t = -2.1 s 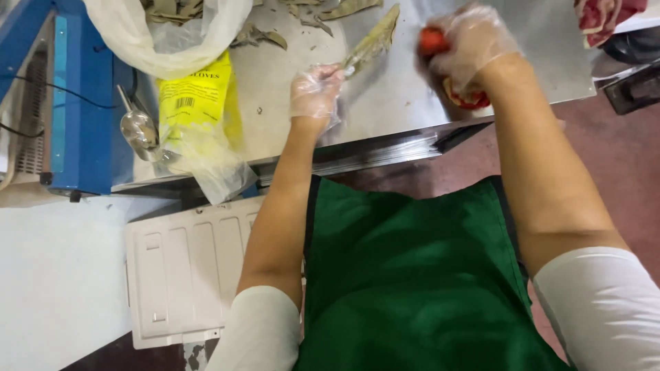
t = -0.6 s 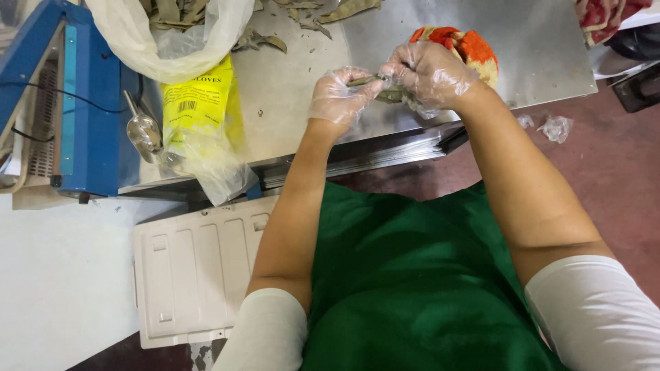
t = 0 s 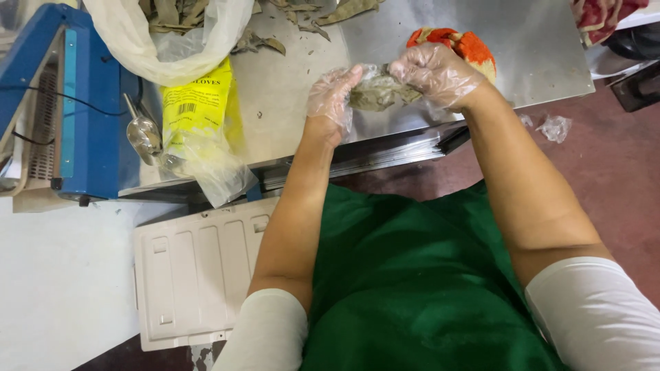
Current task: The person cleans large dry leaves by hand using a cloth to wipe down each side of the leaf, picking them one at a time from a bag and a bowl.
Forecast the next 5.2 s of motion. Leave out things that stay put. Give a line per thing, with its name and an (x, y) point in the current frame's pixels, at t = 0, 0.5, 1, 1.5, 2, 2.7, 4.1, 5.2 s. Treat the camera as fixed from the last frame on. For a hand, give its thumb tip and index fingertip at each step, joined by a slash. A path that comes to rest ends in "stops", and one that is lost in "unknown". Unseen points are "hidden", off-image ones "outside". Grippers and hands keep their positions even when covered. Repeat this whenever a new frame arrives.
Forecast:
large crinkled dry leaf: (382, 89) (382, 76) (381, 77) (383, 85) (387, 83) (384, 78) (378, 76) (378, 61)
left hand: (359, 69)/(357, 72) (351, 66)/(360, 63) (349, 71)/(349, 84) (356, 74)/(355, 86) (360, 76)/(348, 95) (355, 73)/(356, 80) (341, 65)/(338, 78) (338, 64)/(341, 74)
right hand: (390, 67)/(399, 80) (400, 43)/(414, 71) (411, 41)/(412, 44) (394, 61)/(397, 66) (396, 51)/(407, 68) (404, 57)/(416, 69) (404, 79)/(412, 78) (401, 64)/(410, 57)

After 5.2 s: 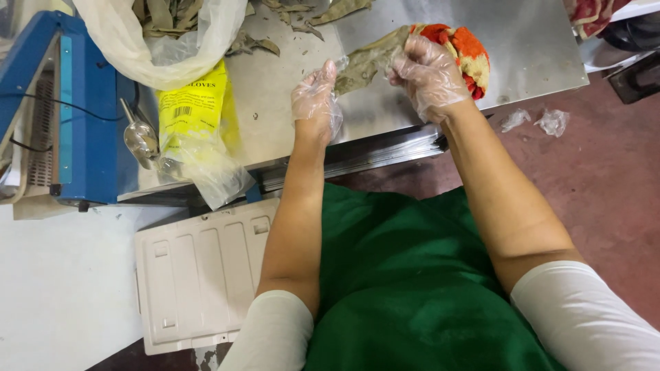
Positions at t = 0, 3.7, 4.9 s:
orange and cream cloth: (458, 54) (404, 58) (397, 60)
left hand: (330, 64)/(333, 74) outside (177, 18)/(185, 14)
right hand: (392, 62)/(401, 55) (408, 80)/(411, 54) (411, 90)/(408, 50)

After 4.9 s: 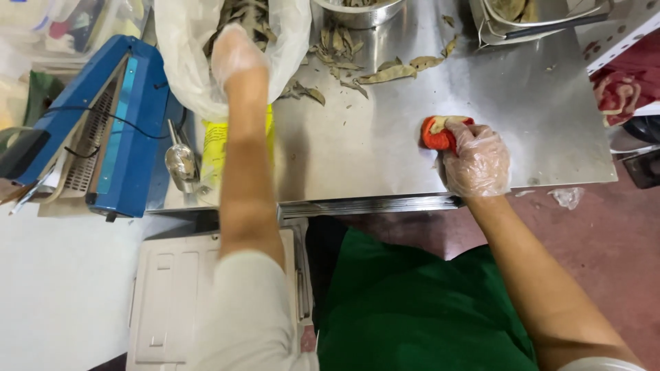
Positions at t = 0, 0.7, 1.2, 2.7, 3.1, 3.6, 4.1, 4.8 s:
orange and cream cloth: (443, 134) (447, 133) (402, 146) (460, 125) (466, 126) (430, 139) (441, 133) (394, 147)
left hand: (240, 57)/(248, 55) (382, 132)/(401, 104) (401, 186)/(387, 162) (405, 142)/(383, 144) (387, 147)/(395, 142) (394, 174)/(394, 152) (392, 176)/(387, 156) (389, 180)/(383, 159)
right hand: (446, 155)/(449, 120) (453, 147)/(452, 118) (406, 158)/(389, 153) (465, 120)/(475, 95) (467, 118)/(479, 96) (444, 136)/(414, 123) (449, 133)/(457, 123) (386, 142)/(401, 147)

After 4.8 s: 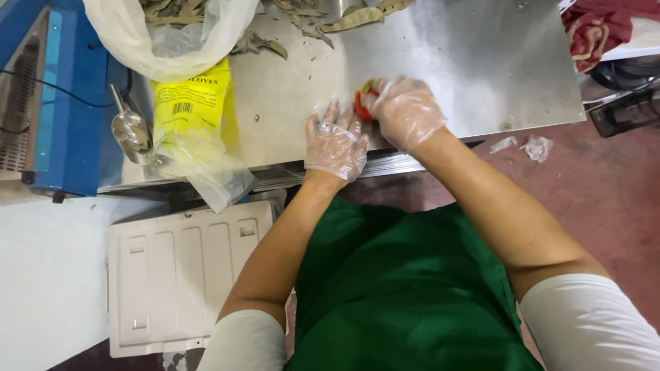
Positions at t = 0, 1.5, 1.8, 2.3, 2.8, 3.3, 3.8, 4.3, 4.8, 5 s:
orange and cream cloth: (367, 101) (374, 108) (415, 77) (403, 80) (436, 67) (466, 69) (417, 86) (368, 97) (398, 85) (373, 102)
smooth oval dry leaf: hidden (389, 88) (382, 94) (378, 94) (383, 93) (393, 90) (385, 95) (380, 96) stops
left hand: (364, 138)/(358, 116) (362, 137)/(360, 116) (362, 136)/(362, 112) (362, 135)/(361, 113) (363, 122)/(363, 112) (381, 96)/(375, 89) (372, 124)/(376, 99) (358, 130)/(355, 118) (357, 127)/(360, 108) (357, 125)/(362, 112)
right hand: (359, 95)/(375, 101) (373, 109)/(378, 107) (427, 86)/(420, 74) (414, 99)/(409, 80) (442, 65)/(436, 41) (477, 54)/(478, 39) (423, 87)/(403, 62) (386, 113)/(353, 96) (410, 94)/(383, 85) (382, 112)/(361, 106)

